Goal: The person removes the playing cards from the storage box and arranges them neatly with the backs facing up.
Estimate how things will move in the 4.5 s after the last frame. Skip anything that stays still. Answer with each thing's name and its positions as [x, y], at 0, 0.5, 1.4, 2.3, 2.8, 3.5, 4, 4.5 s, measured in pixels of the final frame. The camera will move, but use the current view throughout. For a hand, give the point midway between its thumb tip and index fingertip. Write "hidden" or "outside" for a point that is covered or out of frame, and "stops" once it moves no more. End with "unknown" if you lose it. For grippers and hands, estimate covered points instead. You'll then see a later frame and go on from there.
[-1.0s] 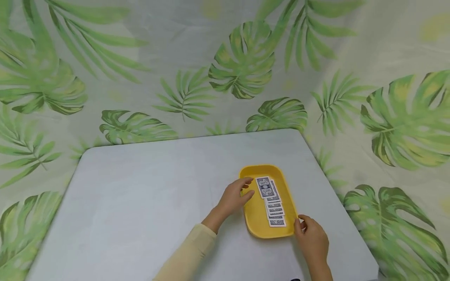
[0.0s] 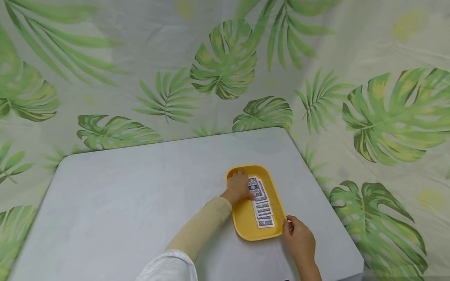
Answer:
blue-backed playing card: [253, 187] [255, 188] [247, 180] [210, 187] [212, 189] stops
left hand: [253, 187] [254, 185] [243, 170] [205, 178] [208, 180] [209, 181] [209, 179] [226, 171]

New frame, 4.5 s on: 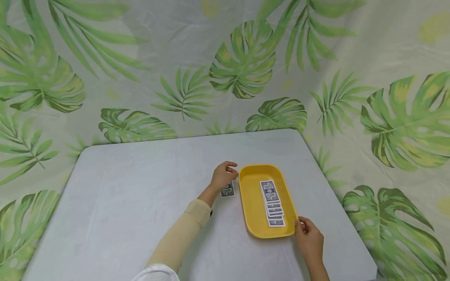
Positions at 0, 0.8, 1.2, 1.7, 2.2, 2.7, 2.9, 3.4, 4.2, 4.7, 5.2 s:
blue-backed playing card: [269, 191] [269, 191] [269, 191] [268, 191] [270, 190] [272, 185] [271, 184] [255, 176] [223, 178] [214, 184] [209, 186]
left hand: [240, 169] [267, 183] [268, 189] [266, 188] [268, 185] [269, 177] [269, 173] [251, 166] [218, 169] [211, 175] [206, 178]

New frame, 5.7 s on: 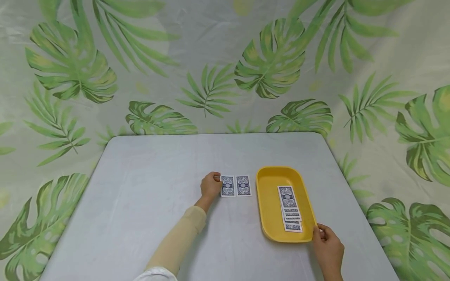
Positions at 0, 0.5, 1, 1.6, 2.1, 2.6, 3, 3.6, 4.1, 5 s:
blue-backed playing card: [287, 197] [287, 197] [287, 197] [287, 197] [287, 197] [287, 197] [288, 197] [287, 195] [288, 193] [289, 184]
left hand: [223, 178] [222, 177] [238, 172] [266, 172] [277, 174] [284, 184] [286, 189] [285, 191] [285, 186] [284, 173]

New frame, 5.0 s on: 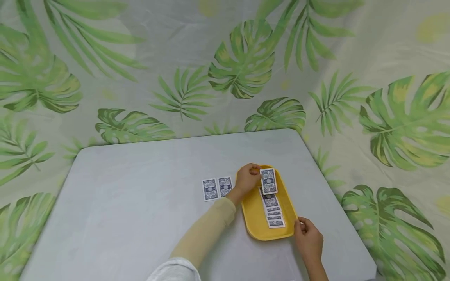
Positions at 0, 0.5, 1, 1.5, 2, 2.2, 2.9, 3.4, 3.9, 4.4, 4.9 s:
blue-backed playing card: [269, 181] [258, 183] [241, 184] [226, 185] [210, 186] [204, 187] [193, 190] stops
left hand: [264, 171] [253, 171] [236, 172] [221, 173] [206, 175] [200, 176] [189, 181] [189, 182] [189, 182] [198, 177] [226, 174]

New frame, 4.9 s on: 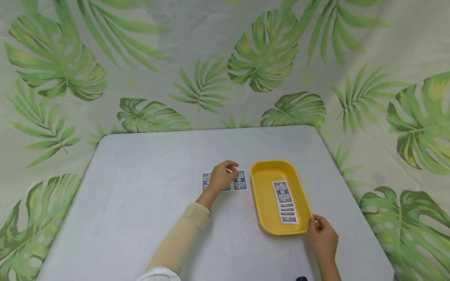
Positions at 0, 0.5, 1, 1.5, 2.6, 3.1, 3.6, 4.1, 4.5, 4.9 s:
blue-backed playing card: [282, 192] [282, 192] [282, 192] [283, 191] [284, 188] [283, 186] [281, 186] [266, 183] [254, 181] [237, 183]
left hand: [241, 168] [267, 175] [278, 182] [281, 185] [280, 179] [281, 174] [278, 174] [263, 170] [251, 168] [234, 170]

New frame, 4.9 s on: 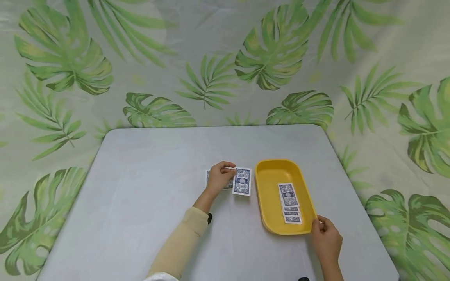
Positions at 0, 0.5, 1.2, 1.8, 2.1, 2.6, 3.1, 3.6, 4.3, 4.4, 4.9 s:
blue-backed playing card: [242, 181] [226, 181] [204, 178] [195, 180] stops
left hand: [239, 168] [224, 168] [201, 168] [193, 169] [193, 171] [193, 172] [192, 172] [204, 165] [247, 158] [253, 159] [268, 168]

